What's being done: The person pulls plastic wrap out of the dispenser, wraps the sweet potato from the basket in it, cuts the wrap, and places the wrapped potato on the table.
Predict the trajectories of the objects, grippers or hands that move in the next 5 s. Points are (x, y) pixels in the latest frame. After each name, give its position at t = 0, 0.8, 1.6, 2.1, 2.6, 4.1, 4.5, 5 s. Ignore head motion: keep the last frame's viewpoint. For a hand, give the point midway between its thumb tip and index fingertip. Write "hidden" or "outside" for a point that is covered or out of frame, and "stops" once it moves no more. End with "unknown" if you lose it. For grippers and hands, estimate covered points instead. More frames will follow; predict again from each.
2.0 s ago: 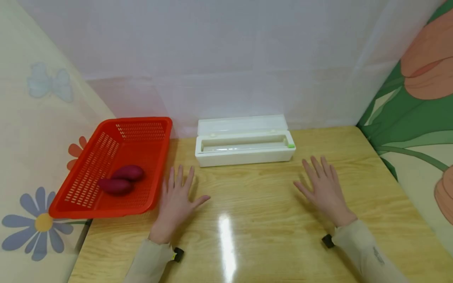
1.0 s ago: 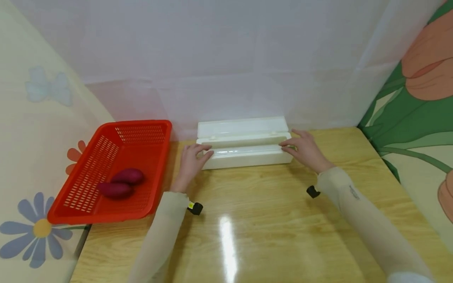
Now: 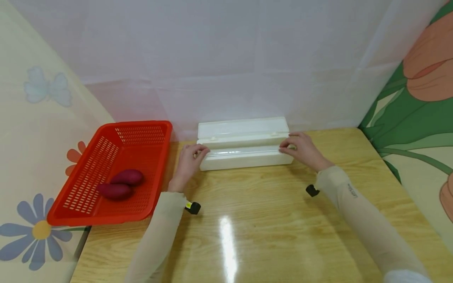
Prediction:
clear plastic wrap sheet: (245, 151) (246, 147) (247, 148) (248, 151) (250, 154) (249, 155) (250, 187) (249, 199)
left hand: (201, 150) (198, 149) (192, 148) (187, 153) (181, 160) (173, 157) (178, 214) (192, 241)
right hand: (273, 149) (279, 143) (288, 143) (296, 145) (305, 151) (316, 156) (312, 212) (293, 237)

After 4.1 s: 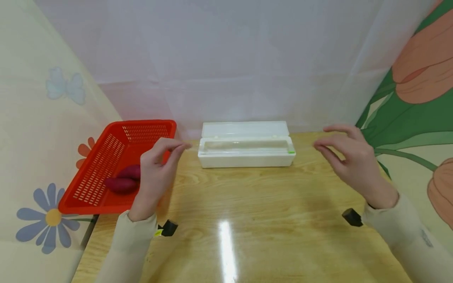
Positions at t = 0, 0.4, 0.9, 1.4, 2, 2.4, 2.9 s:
clear plastic wrap sheet: (249, 148) (250, 178) (249, 192) (247, 194) stops
left hand: (180, 149) (183, 203) (195, 231) (198, 235) (197, 237) (197, 237) (166, 187)
right hand: (308, 148) (305, 200) (289, 228) (284, 228) (281, 227) (280, 219) (280, 221)

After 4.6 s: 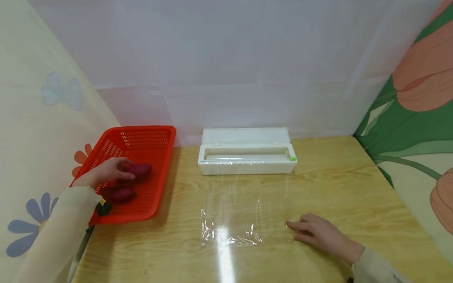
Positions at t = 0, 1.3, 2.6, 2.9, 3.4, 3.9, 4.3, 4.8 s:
purple sweet potato: (137, 170) (211, 185) (250, 222) (250, 222) (250, 221) (251, 220) stops
clear plastic wrap sheet: (246, 204) (246, 204) (246, 204) (246, 204) (249, 203) (249, 201) (249, 197) (249, 195)
left hand: (128, 171) (200, 188) (239, 219) (239, 219) (239, 219) (241, 219) (244, 222) (240, 218)
right hand: (283, 230) (283, 230) (281, 230) (274, 235) (264, 241) (263, 235) (262, 229) (265, 228)

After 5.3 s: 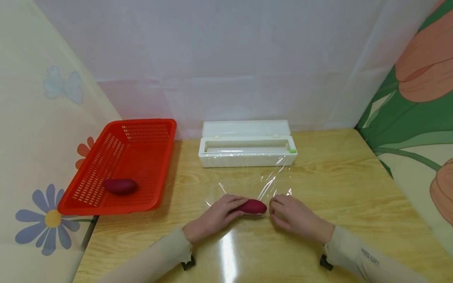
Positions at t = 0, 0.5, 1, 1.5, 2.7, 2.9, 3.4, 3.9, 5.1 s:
purple sweet potato: (250, 207) (249, 206) (249, 205) (249, 201) (244, 198) (247, 198) (244, 192) (247, 187) (257, 172)
clear plastic wrap sheet: (249, 186) (249, 185) (249, 184) (248, 183) (248, 180) (248, 180) (248, 178) (248, 176) (248, 171)
left hand: (239, 207) (238, 201) (242, 204) (241, 198) (228, 188) (239, 198) (239, 194) (238, 190) (231, 180)
right hand: (263, 216) (259, 211) (261, 207) (256, 195) (249, 201) (247, 199) (249, 193) (252, 189) (249, 184)

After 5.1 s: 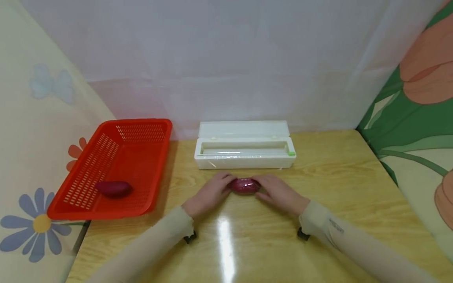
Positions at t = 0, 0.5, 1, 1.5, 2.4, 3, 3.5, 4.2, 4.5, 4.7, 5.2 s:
clear plastic wrap sheet: (245, 174) (244, 173) (240, 174) (238, 176) (243, 176) (256, 180) stops
green slide cutter: (292, 153) (292, 153) (292, 153) (292, 153) (292, 153) (292, 153) (290, 154) (280, 154) (263, 154) (250, 154) (221, 155)
left hand: (228, 183) (217, 185) (219, 180) (232, 183) (231, 174) (268, 159) (285, 155) (273, 155) (256, 155) (242, 155) (214, 156)
right hand: (245, 187) (245, 185) (244, 185) (244, 182) (264, 164) (280, 156) stops

